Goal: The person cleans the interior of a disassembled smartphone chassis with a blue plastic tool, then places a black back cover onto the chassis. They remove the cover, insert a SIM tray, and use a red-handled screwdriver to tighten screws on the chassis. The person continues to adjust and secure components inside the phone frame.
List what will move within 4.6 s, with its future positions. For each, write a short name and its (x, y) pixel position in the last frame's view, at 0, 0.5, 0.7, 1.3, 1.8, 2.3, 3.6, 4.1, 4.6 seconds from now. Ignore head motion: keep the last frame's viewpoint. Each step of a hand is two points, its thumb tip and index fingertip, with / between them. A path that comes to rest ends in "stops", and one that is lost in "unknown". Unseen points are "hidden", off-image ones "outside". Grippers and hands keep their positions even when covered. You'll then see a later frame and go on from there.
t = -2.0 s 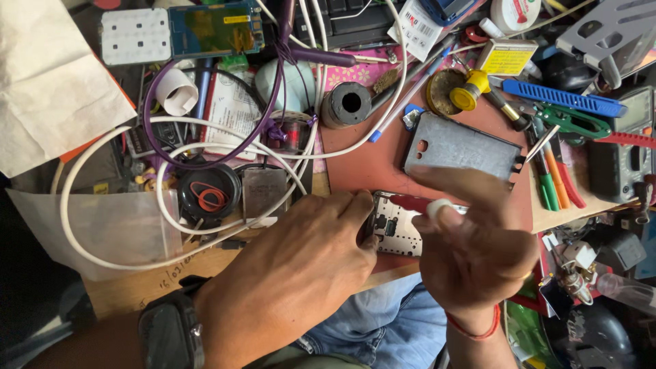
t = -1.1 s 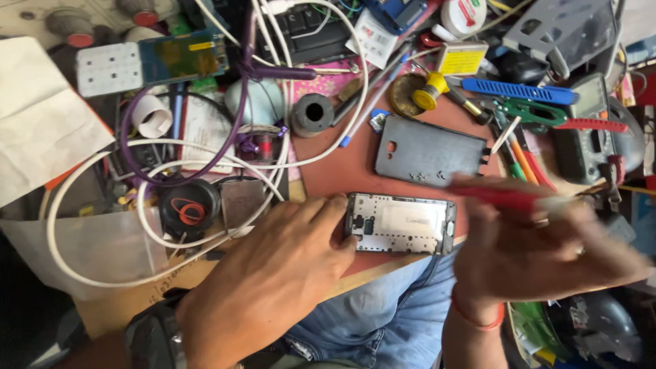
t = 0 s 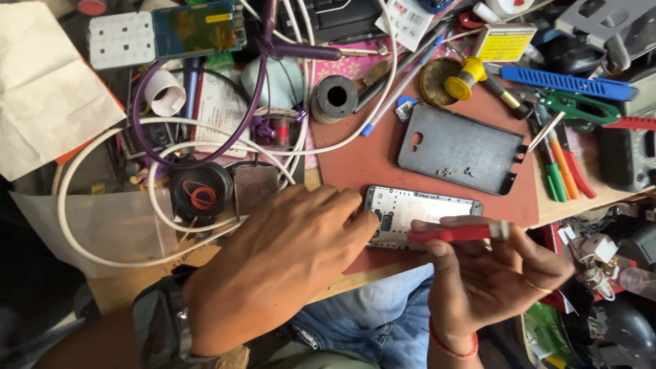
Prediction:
red-handled screwdriver: (447, 235) (435, 232) (434, 232) (388, 279) (386, 274) (386, 278) (570, 194) (569, 192) (563, 189)
smartphone chassis with silver plate: (422, 218) (415, 217) (415, 216) (410, 228) (402, 234) (403, 234) (456, 228) (448, 227) (440, 225)
left hand: (348, 253)/(353, 231) (346, 251)/(339, 236) (345, 253)/(339, 235) (365, 259)/(356, 198) (362, 270)/(348, 212) (379, 291)/(349, 208) (401, 266)/(406, 188) (398, 264)/(398, 190) (389, 258)/(389, 194)
right hand: (441, 237)/(525, 241) (425, 239)/(501, 236) (425, 235)/(503, 234) (386, 275)/(411, 270) (381, 295)/(425, 290) (381, 287)/(416, 276) (538, 187)/(639, 217) (549, 183)/(641, 223) (547, 178)/(628, 217)

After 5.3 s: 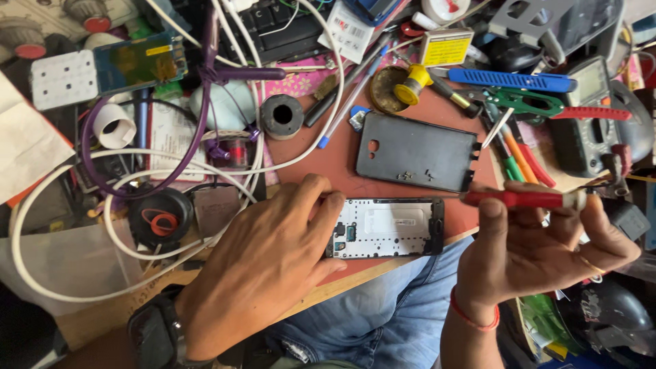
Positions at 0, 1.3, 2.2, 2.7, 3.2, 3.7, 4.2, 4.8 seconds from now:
red-handled screwdriver: (510, 199) (453, 192) (444, 203) (414, 202) (410, 209) (406, 216) (493, 190) (514, 191)
left hand: (341, 266)/(333, 203) (351, 271)/(369, 206) (359, 266)/(361, 210) (343, 256)/(362, 209) (344, 256)/(359, 210) (353, 263)/(361, 213) (349, 261)/(366, 210) (351, 258)/(367, 209)
right hand: (491, 194)/(574, 214) (442, 192)/(512, 197) (427, 200)/(504, 213) (411, 213)/(468, 202) (401, 211)/(468, 209) (395, 217)/(445, 221) (478, 190)/(554, 216) (496, 187)/(572, 214)

